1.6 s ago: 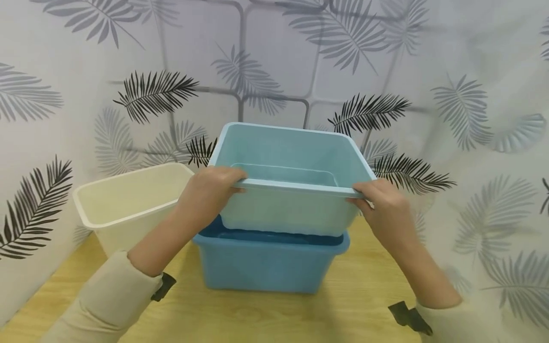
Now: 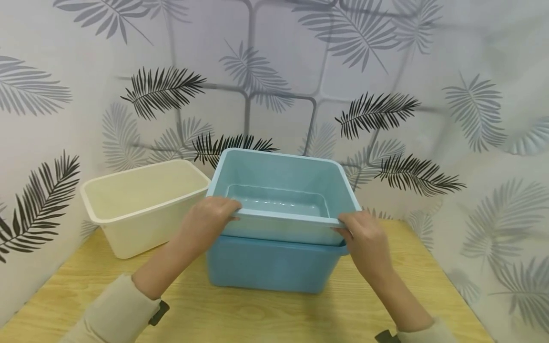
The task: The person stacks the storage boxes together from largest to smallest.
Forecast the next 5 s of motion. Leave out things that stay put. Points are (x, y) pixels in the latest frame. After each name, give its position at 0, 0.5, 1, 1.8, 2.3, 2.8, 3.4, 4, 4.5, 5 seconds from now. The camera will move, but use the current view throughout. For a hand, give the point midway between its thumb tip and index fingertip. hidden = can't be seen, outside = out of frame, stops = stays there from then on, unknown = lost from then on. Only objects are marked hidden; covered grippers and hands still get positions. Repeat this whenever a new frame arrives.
light blue plastic storage box: (282, 201) (278, 206) (277, 209) (276, 212) (275, 214) (275, 214) (279, 213) stops
left hand: (245, 211) (243, 217) (242, 220) (240, 224) (239, 231) (240, 232) (245, 232) (247, 230) (213, 216) (168, 212)
right hand: (333, 219) (329, 225) (327, 230) (322, 235) (320, 236) (319, 238) (322, 238) (322, 236) (286, 228) (217, 229)

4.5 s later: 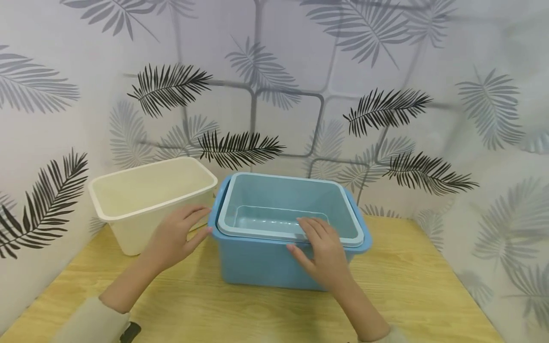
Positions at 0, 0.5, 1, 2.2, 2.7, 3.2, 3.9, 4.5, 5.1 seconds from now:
cream plastic storage box: (154, 200) (154, 200) (154, 200) (154, 200) (149, 206) (150, 208) (147, 212) (146, 216) (143, 220)
left hand: (219, 215) (174, 210) (159, 212) (155, 221) (160, 222) (158, 226) (150, 227) (143, 230) (131, 230)
right hand: (293, 228) (223, 228) (179, 228) (178, 224) (177, 219) (174, 221) (178, 224) (174, 230) (165, 238)

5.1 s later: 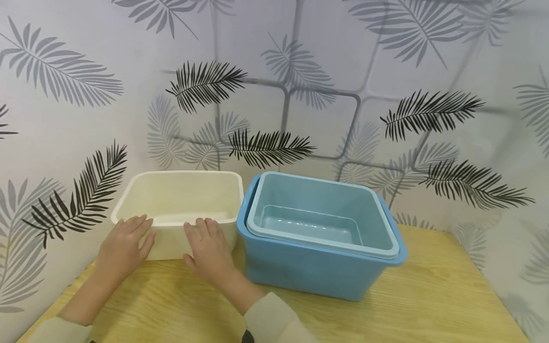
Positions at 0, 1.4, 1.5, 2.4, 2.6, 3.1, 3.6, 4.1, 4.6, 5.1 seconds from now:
cream plastic storage box: (178, 213) (178, 216) (178, 216) (165, 208) (165, 198) (168, 176) (178, 149) (204, 149) (238, 153) (261, 156)
left hand: (165, 223) (154, 229) (154, 229) (137, 220) (135, 210) (129, 183) (137, 156) (165, 155) (201, 157) (226, 160)
right hand: (195, 233) (221, 228) (221, 229) (215, 216) (215, 210) (222, 188) (236, 160) (261, 158) (291, 163) (313, 167)

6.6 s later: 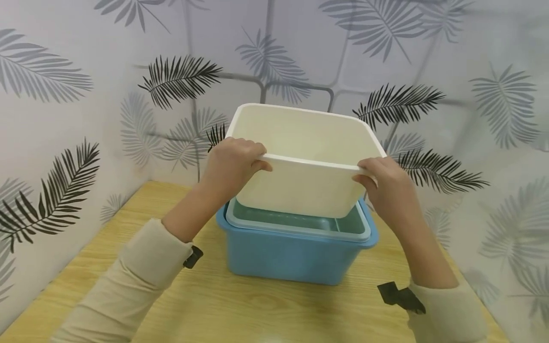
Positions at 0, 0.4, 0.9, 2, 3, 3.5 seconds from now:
cream plastic storage box: (303, 161) (304, 170) (301, 177) (298, 191) (298, 199) (297, 200)
left hand: (268, 167) (271, 176) (268, 184) (268, 203) (269, 214) (269, 215)
right hand: (352, 173) (353, 181) (348, 188) (342, 207) (338, 219) (337, 218)

